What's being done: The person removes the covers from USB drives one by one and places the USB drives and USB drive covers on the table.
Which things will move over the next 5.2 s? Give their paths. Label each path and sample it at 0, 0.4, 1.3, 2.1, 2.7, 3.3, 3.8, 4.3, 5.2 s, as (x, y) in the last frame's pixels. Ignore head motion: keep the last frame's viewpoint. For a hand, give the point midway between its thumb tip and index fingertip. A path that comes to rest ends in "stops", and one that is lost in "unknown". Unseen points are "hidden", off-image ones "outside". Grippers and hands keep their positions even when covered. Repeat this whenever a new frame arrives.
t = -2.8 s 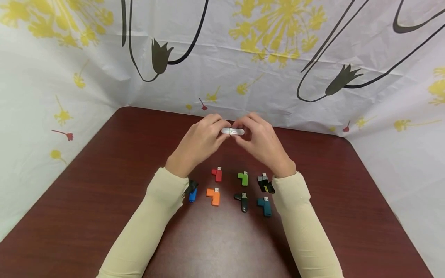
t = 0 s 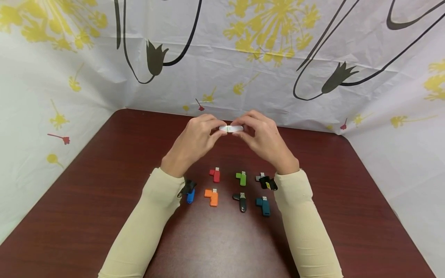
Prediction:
white USB drive: (236, 129) (236, 128) (248, 123) (255, 122) (223, 152) (195, 178) hidden hidden (196, 174)
white USB drive cover: (223, 128) (223, 128) (209, 122) (195, 114) (199, 114) (199, 116) (200, 117) (200, 118) (191, 147)
left hand: (230, 130) (230, 130) (215, 123) (203, 115) (207, 116) (207, 118) (208, 118) (208, 119) (197, 149)
right hand: (237, 131) (237, 131) (253, 125) (260, 123) (216, 142) (198, 170) (197, 177) (198, 175) (253, 126)

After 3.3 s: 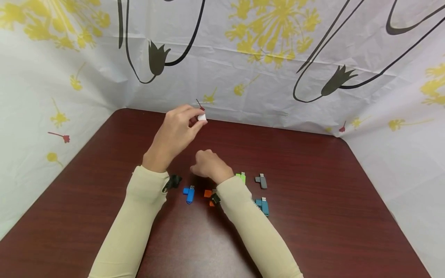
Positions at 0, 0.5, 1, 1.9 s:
white USB drive cover: (202, 117) (203, 117) (203, 118) (193, 148)
left hand: (210, 119) (211, 119) (211, 120) (198, 150)
right hand: (199, 171) (198, 178) (199, 175) (255, 127)

